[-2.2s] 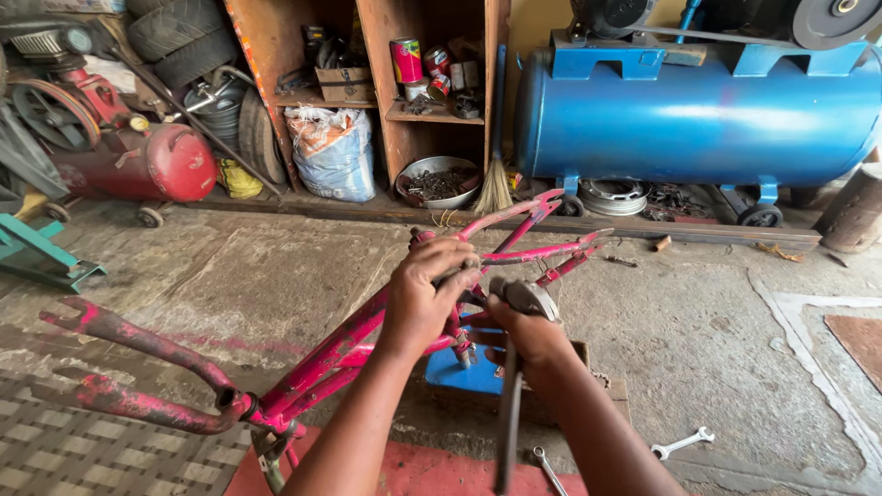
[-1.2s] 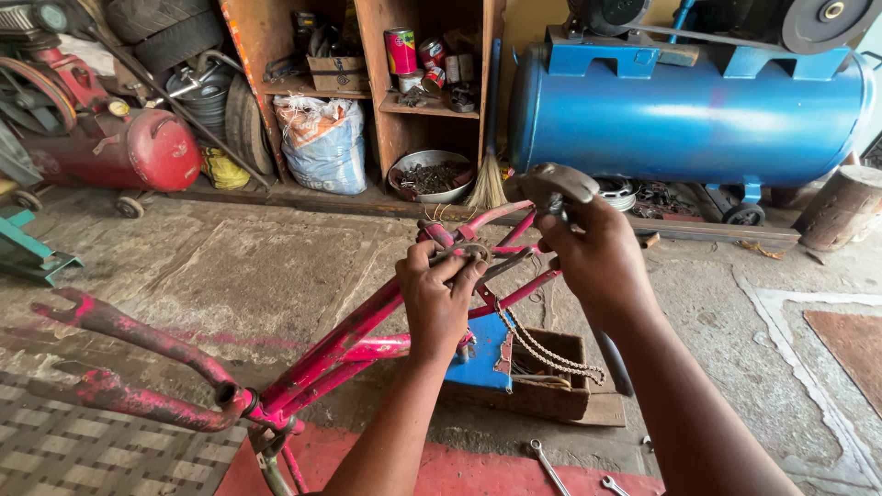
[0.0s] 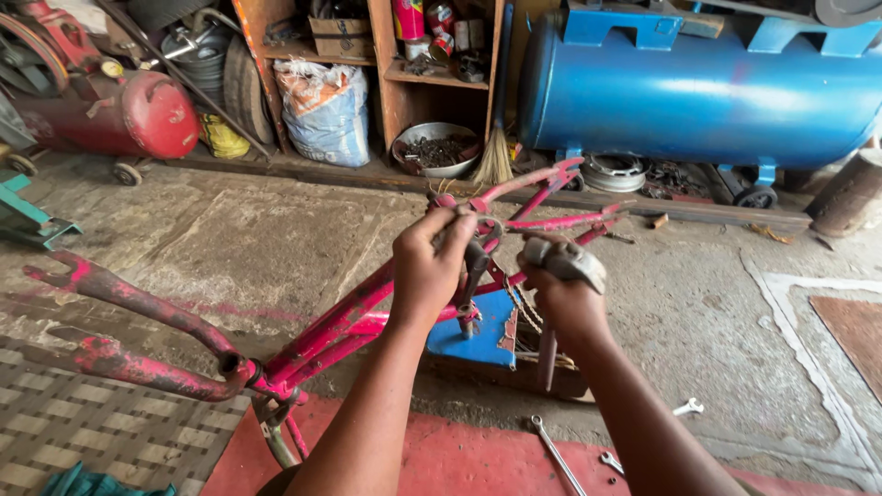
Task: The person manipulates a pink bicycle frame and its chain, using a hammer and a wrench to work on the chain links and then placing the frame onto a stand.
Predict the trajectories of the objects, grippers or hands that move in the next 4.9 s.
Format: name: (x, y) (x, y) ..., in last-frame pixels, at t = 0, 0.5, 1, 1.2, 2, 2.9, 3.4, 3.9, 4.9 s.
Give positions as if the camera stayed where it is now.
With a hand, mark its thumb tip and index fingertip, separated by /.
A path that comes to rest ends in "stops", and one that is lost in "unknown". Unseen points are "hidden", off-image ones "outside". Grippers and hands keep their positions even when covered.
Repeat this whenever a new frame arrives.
pink bicycle frame: (369, 296) (366, 309) (362, 313) (392, 289) stops
steel claw hammer: (555, 296) (521, 317) (536, 331) (567, 355) (551, 267) (672, 410) (678, 460) stops
chainring with crank arm: (477, 248) (474, 255) (495, 307) (511, 352) (506, 336) (596, 443) stops
left hand: (468, 222)/(477, 222) (440, 218)/(453, 215) (435, 223)/(450, 220) (466, 265)/(470, 256) (487, 429)/(477, 424) (578, 447)/(579, 443) (590, 407)/(592, 403) (564, 296)/(566, 292) (556, 295)/(563, 293)
right hand: (524, 270)/(528, 248) (484, 298)/(489, 263) (530, 313)/(527, 308) (541, 363)/(537, 341) (521, 346)/(517, 332) (667, 458)/(687, 437) (617, 485)/(621, 495) (597, 293)/(585, 287) (601, 281)/(581, 313)

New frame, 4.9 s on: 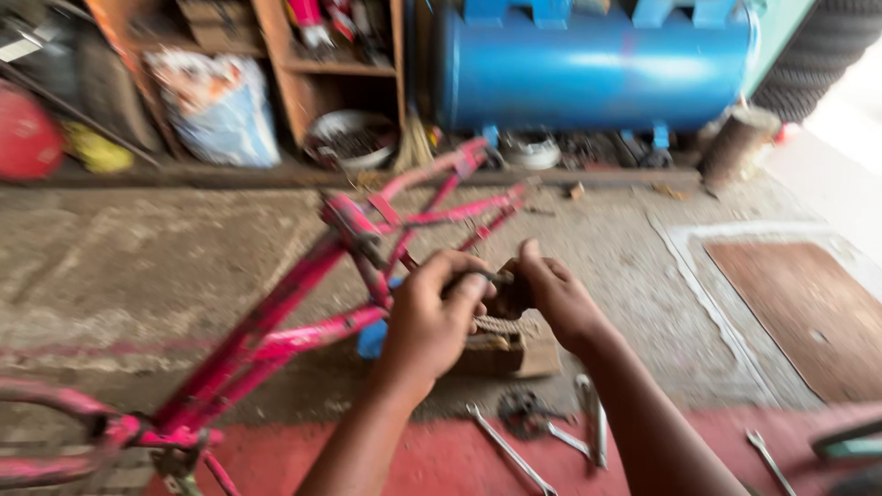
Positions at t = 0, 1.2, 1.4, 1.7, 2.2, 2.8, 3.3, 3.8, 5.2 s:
pink bicycle frame: (292, 289) (292, 289) (292, 289) (292, 289) (292, 289) (292, 289) (297, 322) (295, 317) (299, 281)
chainring with crank arm: (524, 413) (279, 365) outside outside outside outside hidden hidden hidden
bicycle chain: (503, 327) (503, 327) (503, 327) (503, 327) (503, 327) (503, 327) (503, 327) (503, 327) (486, 255)
left hand: (475, 282)/(482, 279) (244, 348)/(260, 350) outside outside outside outside (23, 410)/(50, 447) (43, 368)/(67, 394) (517, 331)/(500, 291)
right hand: (524, 260)/(510, 293) (353, 377)/(346, 343) (49, 437)/(44, 404) outside outside outside (415, 269)/(414, 233) (400, 280)/(398, 240) (495, 249)/(486, 236)

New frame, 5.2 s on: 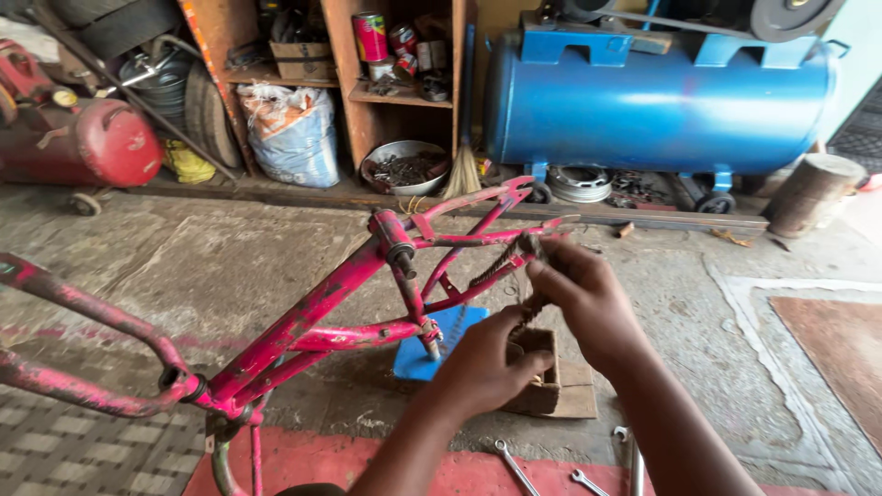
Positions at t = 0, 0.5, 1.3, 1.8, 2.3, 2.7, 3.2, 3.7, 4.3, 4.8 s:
bicycle chain: (521, 276) (428, 369) (473, 349) (554, 314) (535, 307) (469, 342) (403, 343) (403, 351) stops
left hand: (547, 350)/(532, 309) (355, 293)/(367, 288) (357, 358)/(372, 350) (455, 341)/(452, 326) (432, 342)/(427, 326) (444, 285)/(454, 275) (258, 265)/(282, 253) (271, 291)/(292, 277) (271, 289)/(276, 265) (276, 274)/(280, 240)
right hand: (531, 267)/(522, 255) (519, 355)/(521, 360) (565, 327)/(571, 296) (639, 293)/(653, 261) (623, 290)/(622, 248) (501, 284)/(492, 234) (474, 312)/(453, 321) (517, 293)/(495, 288) (517, 308)/(504, 285) (515, 307)/(500, 280)

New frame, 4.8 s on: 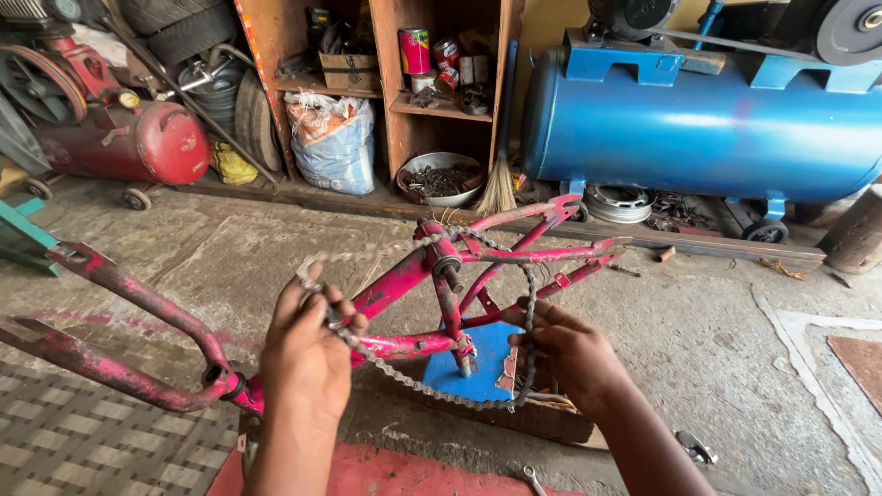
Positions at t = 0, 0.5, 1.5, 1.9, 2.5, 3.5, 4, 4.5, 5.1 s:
pink bicycle frame: (386, 289) (386, 289) (386, 289) (386, 289) (386, 289) (382, 294) (365, 287) (399, 296) (416, 305)
bicycle chain: (434, 372) (478, 367) (529, 357) (560, 346) (577, 311) (466, 392) (444, 353) (437, 357) (448, 364)
yellow plastic parts container: (547, 386) (547, 386) (547, 386) (547, 386) (547, 386) (547, 386) (547, 386) (563, 357) (575, 366)
left hand: (318, 293)/(322, 260) (470, 296)/(481, 265) (464, 345)/(452, 359) (431, 331)/(448, 335) (487, 328)/(502, 330) (388, 331)/(399, 343) (376, 327)/(393, 340) (391, 333)/(402, 344) (401, 333)/(412, 352)
right hand: (543, 329)/(527, 302) (526, 306)/(489, 318) (587, 294)/(590, 301) (692, 278)/(677, 284) (701, 237)/(694, 230) (519, 331)/(511, 316) (510, 382)/(524, 378) (565, 350)/(579, 345) (593, 365)/(607, 364)

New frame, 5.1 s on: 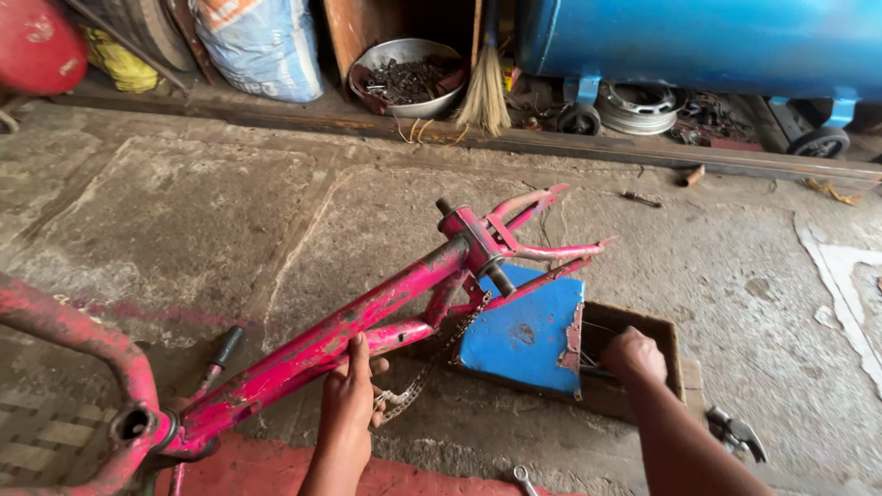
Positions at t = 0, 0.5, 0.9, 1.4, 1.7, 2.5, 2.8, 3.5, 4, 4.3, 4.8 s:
bicycle chain: (430, 365) (432, 376) (439, 358) (447, 336) (454, 338) (457, 335) (454, 327) (470, 315) stops
yellow plastic parts container: (599, 355) (642, 358) (713, 347) (784, 360) outside (536, 353) (518, 359) (526, 352) stops
orange-handled scissors bunched with thin tools: hidden hidden (710, 369) (819, 388) outside (563, 369) (556, 373) (574, 353) (587, 339) (592, 329) (521, 383)
long steel rod: (595, 362) (609, 356) (623, 349) (659, 354) (676, 388) stops
left hand: (358, 337)/(378, 356) (373, 348)/(386, 364) (397, 367)/(400, 385) (417, 378)/(418, 391) (423, 378)/(423, 389) (431, 381)/(432, 388) (455, 367)/(451, 380) (483, 378)/(466, 360) (515, 415)/(510, 364) (489, 410)/(493, 356) (486, 336)/(490, 359)
right hand: (613, 342)/(628, 338) (653, 318)/(657, 318) (765, 320)/(777, 337) (877, 369)/(879, 368) outside (579, 320)/(582, 316) (531, 355)/(533, 333) (551, 338)/(548, 321) (549, 350)/(554, 341) (553, 328)/(553, 319) (497, 399)/(494, 394)

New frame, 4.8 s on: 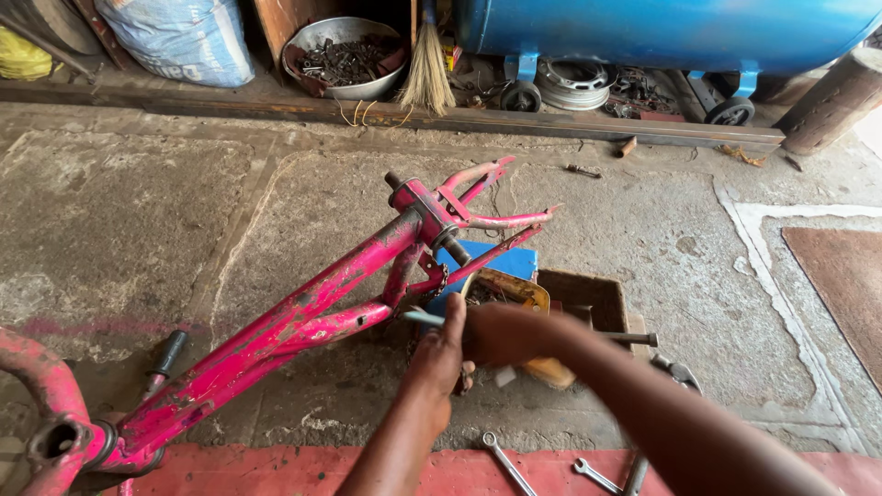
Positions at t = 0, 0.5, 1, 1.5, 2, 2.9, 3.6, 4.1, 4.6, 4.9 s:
orange-handled scissors bunched with thin tools: (489, 344) (446, 404) (447, 400) (443, 400) (438, 398) (438, 400) (446, 406) stops
left hand: (454, 301)/(459, 325) (458, 326)/(465, 336) (463, 331)/(469, 328) (461, 331)/(467, 347) (456, 330)/(460, 343) (449, 327)/(454, 325) (468, 338)/(470, 351) (470, 341)/(474, 347) (471, 339)/(474, 338) (470, 338)/(473, 349)
right hand: (467, 361)/(464, 357) (517, 303)/(492, 310) (511, 321)/(491, 309) (510, 316)/(494, 316) (506, 312)/(482, 306) (486, 310)/(474, 320) (524, 310)/(493, 315) (529, 308)/(525, 310) (524, 306)/(504, 305) (514, 301)/(501, 299)

